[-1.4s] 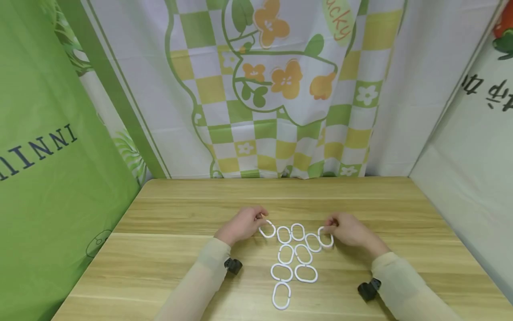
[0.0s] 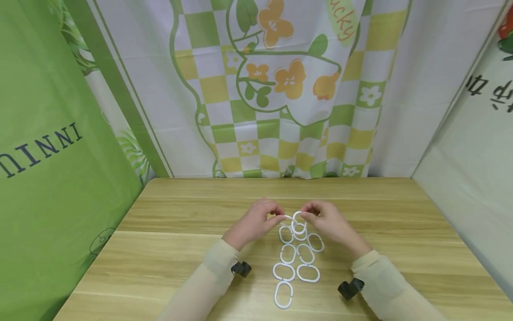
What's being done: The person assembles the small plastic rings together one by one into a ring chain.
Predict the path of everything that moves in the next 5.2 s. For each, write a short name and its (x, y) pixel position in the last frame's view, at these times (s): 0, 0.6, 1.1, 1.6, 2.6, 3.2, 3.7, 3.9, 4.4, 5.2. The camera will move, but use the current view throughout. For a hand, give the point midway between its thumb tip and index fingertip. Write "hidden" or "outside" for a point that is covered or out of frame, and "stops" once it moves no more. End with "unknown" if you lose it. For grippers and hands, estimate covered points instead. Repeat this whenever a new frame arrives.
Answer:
white plastic ring: (294, 223) (294, 225) (293, 227) (286, 222) (281, 220) (279, 219) (281, 223) (283, 225) (286, 229) (288, 230)
white plastic ring: (300, 223) (298, 221) (295, 215) (288, 211) (284, 210) (283, 211) (285, 216) (286, 217) (287, 219) (289, 221)
white plastic ring: (300, 232) (300, 232) (300, 232) (300, 232) (300, 231) (304, 229) (305, 215) (302, 216) (297, 216) (296, 217)
left hand: (288, 217) (289, 219) (289, 220) (283, 214) (279, 212) (278, 212) (280, 215) (281, 216) stops
right hand: (304, 213) (303, 211) (303, 207) (301, 211) (304, 224) (307, 221) (309, 207) (306, 206) (301, 207) (300, 209)

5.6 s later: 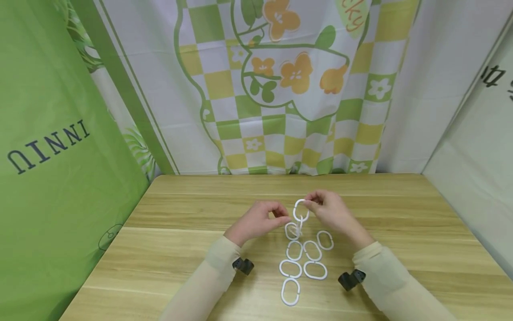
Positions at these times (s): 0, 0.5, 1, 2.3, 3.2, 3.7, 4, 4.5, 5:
white plastic ring: (294, 232) (288, 231) (282, 225) (273, 224) (272, 223) (275, 225) (281, 235) (282, 235) (286, 238)
white plastic ring: (299, 227) (292, 221) (285, 217) (272, 212) (273, 215) (277, 219) (282, 225) (283, 226) (290, 231)
white plastic ring: (301, 210) (295, 206) (290, 205) (275, 201) (279, 207) (286, 215) (289, 217) (289, 218) (286, 224)
white plastic ring: (313, 251) (313, 251) (313, 251) (315, 252) (304, 226) (294, 214) (294, 214) (293, 214) (287, 209)
left hand: (292, 219) (291, 213) (285, 206) (271, 201) (275, 205) (281, 213) stops
right hand: (308, 202) (304, 199) (302, 204) (314, 243) (306, 216) (299, 204) stops

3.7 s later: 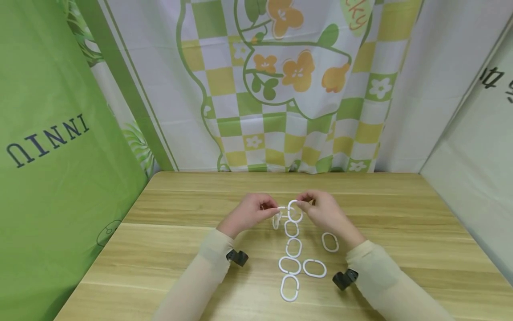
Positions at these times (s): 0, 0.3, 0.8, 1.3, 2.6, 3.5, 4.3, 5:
white plastic ring: (276, 222) (281, 232) (282, 232) (286, 235) (277, 233) stops
white plastic ring: (277, 217) (283, 222) (283, 223) (290, 228) (277, 221) (275, 222) (278, 225) (279, 229)
white plastic ring: (286, 212) (289, 214) (289, 215) (287, 221) (276, 213) (277, 214) (279, 218) (283, 225)
white plastic ring: (295, 211) (294, 211) (294, 212) (288, 207) (281, 202) (282, 205) (285, 208) (289, 217)
white plastic ring: (330, 242) (330, 242) (330, 242) (330, 242) (330, 242) (342, 242) (343, 251) (317, 231)
right hand: (300, 202) (299, 202) (299, 203) (297, 201) (328, 234) (340, 235) (347, 244) (320, 224)

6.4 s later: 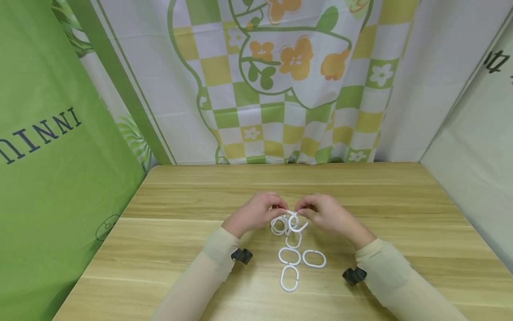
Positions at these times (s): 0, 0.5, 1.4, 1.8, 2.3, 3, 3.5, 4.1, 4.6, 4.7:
white plastic ring: (290, 218) (291, 224) (280, 212) (270, 206) (277, 214) (281, 218) hidden hidden hidden hidden
white plastic ring: (298, 222) (294, 216) (283, 204) (275, 196) (281, 206) (285, 210) (287, 213) (289, 217) stops
white plastic ring: (293, 239) (293, 239) (293, 239) (292, 239) (299, 245) (300, 243) (303, 236) (297, 223) stops
left hand: (291, 212) (288, 215) (278, 202) (270, 196) (277, 204) (281, 207) (282, 210) (288, 214) stops
right hand: (300, 211) (299, 207) (298, 207) (293, 231) (301, 234) (309, 237) (307, 227) (300, 213) stops

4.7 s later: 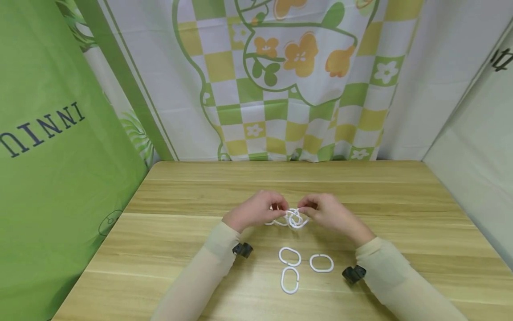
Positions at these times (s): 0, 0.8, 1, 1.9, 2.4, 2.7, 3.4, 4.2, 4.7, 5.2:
white plastic ring: (298, 218) (292, 210) (292, 210) (298, 235) (298, 235) (298, 236) (293, 230) (291, 226) hidden hidden
white plastic ring: (321, 263) (321, 263) (321, 263) (335, 277) (331, 269) (329, 268) (313, 243) (306, 235) (300, 220) (296, 208)
left hand: (290, 212) (289, 209) (289, 209) (288, 213) (301, 225) (304, 229) (296, 224) (292, 221) (289, 221) (286, 205)
right hand: (302, 210) (307, 209) (315, 222) (333, 260) (327, 255) (324, 253) (312, 230) (306, 221) (305, 210) (304, 204)

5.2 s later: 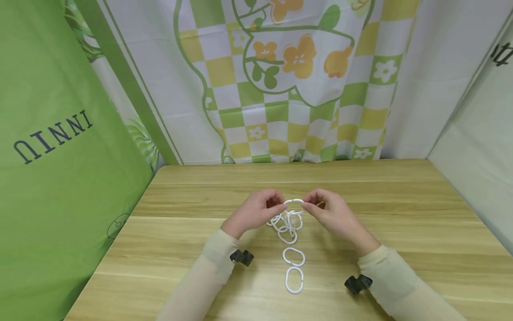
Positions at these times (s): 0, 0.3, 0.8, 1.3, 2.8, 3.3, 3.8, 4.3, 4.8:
white plastic ring: (293, 206) (290, 209) (281, 200) (281, 203) (292, 214) (293, 221) (291, 219) (288, 220) hidden
white plastic ring: (293, 257) (293, 257) (294, 258) (299, 268) (301, 212) (300, 209) (296, 205) (294, 206) (284, 199)
left hand: (288, 205) (285, 206) (277, 198) (277, 200) (289, 209) (291, 212) (291, 209) (288, 207) (279, 200)
right hand: (305, 203) (304, 211) (292, 249) (295, 258) (306, 203) (307, 200) (305, 198) (306, 204) (294, 235)

